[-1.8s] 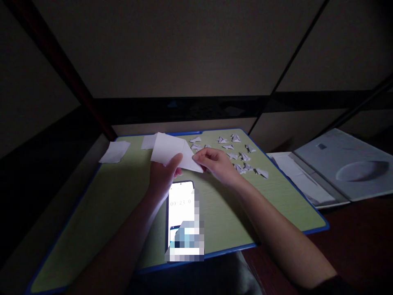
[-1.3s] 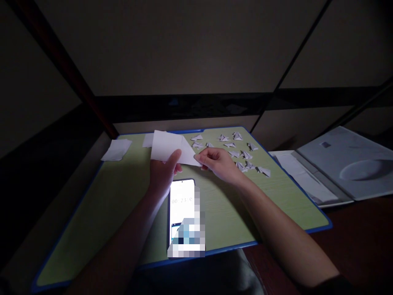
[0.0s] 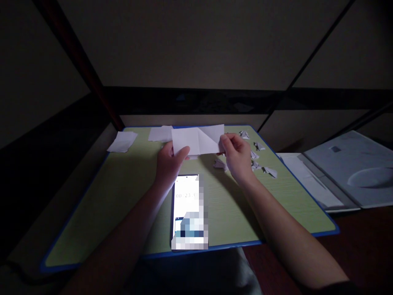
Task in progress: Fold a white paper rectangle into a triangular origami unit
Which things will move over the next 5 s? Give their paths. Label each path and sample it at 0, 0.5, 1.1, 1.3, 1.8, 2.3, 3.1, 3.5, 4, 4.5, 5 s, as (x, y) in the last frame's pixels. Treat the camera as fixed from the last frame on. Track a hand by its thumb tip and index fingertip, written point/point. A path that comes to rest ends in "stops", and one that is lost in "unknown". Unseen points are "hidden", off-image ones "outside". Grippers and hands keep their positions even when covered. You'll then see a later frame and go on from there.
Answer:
white paper sheet: (198, 140) (200, 154) (200, 157) (198, 159) (196, 160) (196, 161) (187, 149) (186, 146) (183, 150) stops
left hand: (190, 149)/(186, 146) (191, 152)/(192, 147) (194, 149)/(193, 152) (190, 148)/(186, 159) (188, 147)/(182, 160) (191, 148)/(186, 157) (183, 144)/(180, 146) (180, 144)/(179, 142) (180, 143)/(181, 143) stops
right hand: (221, 134)/(221, 144) (215, 142)/(213, 140) (207, 148)/(206, 145) (204, 150)/(203, 145) (204, 154)/(199, 144) (204, 156)/(197, 146) (213, 143)/(213, 138) (215, 222)/(198, 217) (211, 233)/(194, 232) (212, 231)/(193, 228) (212, 232)/(195, 233)

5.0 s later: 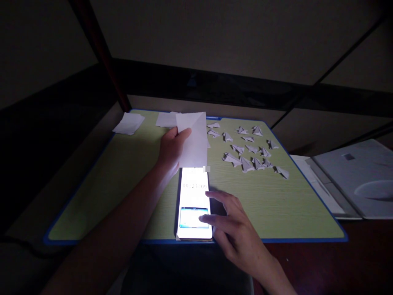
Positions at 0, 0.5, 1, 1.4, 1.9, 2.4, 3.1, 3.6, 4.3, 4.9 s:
white paper sheet: (193, 139) (196, 141) (203, 145) (206, 152) (207, 154) (208, 158) (211, 152) (209, 152) (208, 156) (206, 159)
right hand: (217, 224)/(200, 223) (229, 205)/(217, 194) (209, 137)/(213, 141) (212, 144)/(215, 143) (213, 147)/(209, 130) (214, 154)/(203, 135) (220, 139)/(215, 128) (213, 140)/(214, 146) (211, 148)/(207, 152) (211, 149)/(208, 155)

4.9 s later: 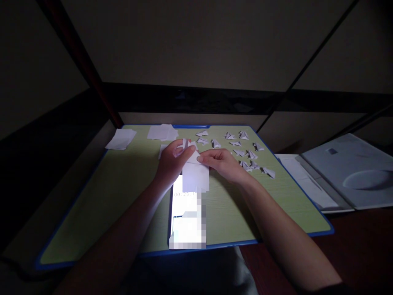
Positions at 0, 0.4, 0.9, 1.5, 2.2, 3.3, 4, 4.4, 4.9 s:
right hand: (198, 158)/(197, 163) (199, 156)/(201, 167) (203, 156)/(206, 166) (202, 158)/(204, 165) (205, 152)/(203, 161) (205, 158)/(207, 166) (207, 160)/(208, 165) (208, 158)/(208, 162) (207, 155)/(210, 163)

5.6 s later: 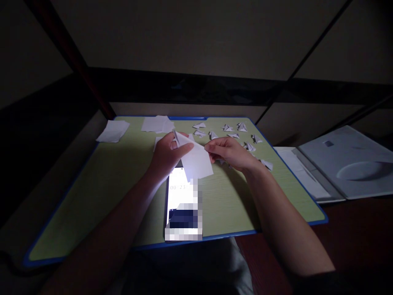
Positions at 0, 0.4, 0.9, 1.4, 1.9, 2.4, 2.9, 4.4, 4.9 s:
left hand: (193, 147)/(187, 140) (193, 147)/(187, 139) (194, 147)/(188, 139) (194, 146)/(188, 140) (193, 147)/(189, 142) (195, 148)/(191, 144) (191, 144)/(188, 150) (195, 150)/(183, 158) (197, 149)/(189, 158)

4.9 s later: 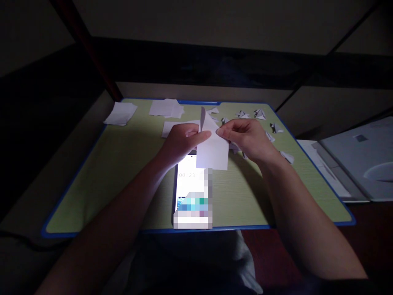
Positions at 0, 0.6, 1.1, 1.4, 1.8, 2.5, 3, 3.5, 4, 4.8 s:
left hand: (209, 135)/(200, 145) (209, 140)/(202, 146) (207, 135)/(199, 145) (207, 135)/(198, 145) (206, 135)/(193, 144) (204, 133)/(192, 143) (203, 132)/(190, 143) (205, 133)/(191, 144) (208, 137)/(196, 147) (211, 140)/(201, 150)
right hand: (214, 131)/(219, 137) (214, 134)/(217, 139) (214, 136)/(218, 140) (214, 137)/(217, 140) (220, 129)/(222, 138) (218, 136)/(224, 142) (217, 139)/(223, 139) (219, 136)/(223, 138) (218, 135)/(220, 137) (217, 133)/(221, 135)

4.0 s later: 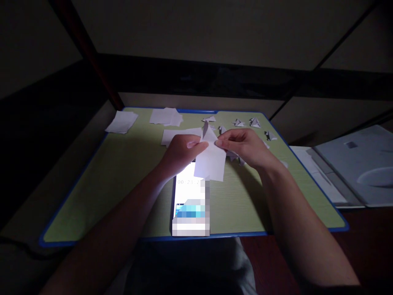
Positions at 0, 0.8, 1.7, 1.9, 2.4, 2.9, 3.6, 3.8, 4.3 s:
white paper sheet: (210, 156) (212, 158) (218, 162) (219, 166) (222, 169) (222, 169) (219, 166) (216, 157) (215, 153)
left hand: (206, 144)/(195, 154) (208, 147)/(200, 157) (214, 152)/(200, 161) (217, 154)/(202, 162) (219, 156)/(203, 164) (220, 157)/(204, 165) (219, 154)/(204, 163) (214, 146)/(201, 158) (207, 135)/(201, 146)
right hand: (215, 143)/(218, 145) (214, 141)/(218, 143) (216, 133)/(216, 137) (218, 131)/(218, 135) (219, 132)/(220, 133) (220, 129)/(222, 134) (221, 126)/(221, 131) (220, 128)/(220, 133) (215, 136)/(219, 141)

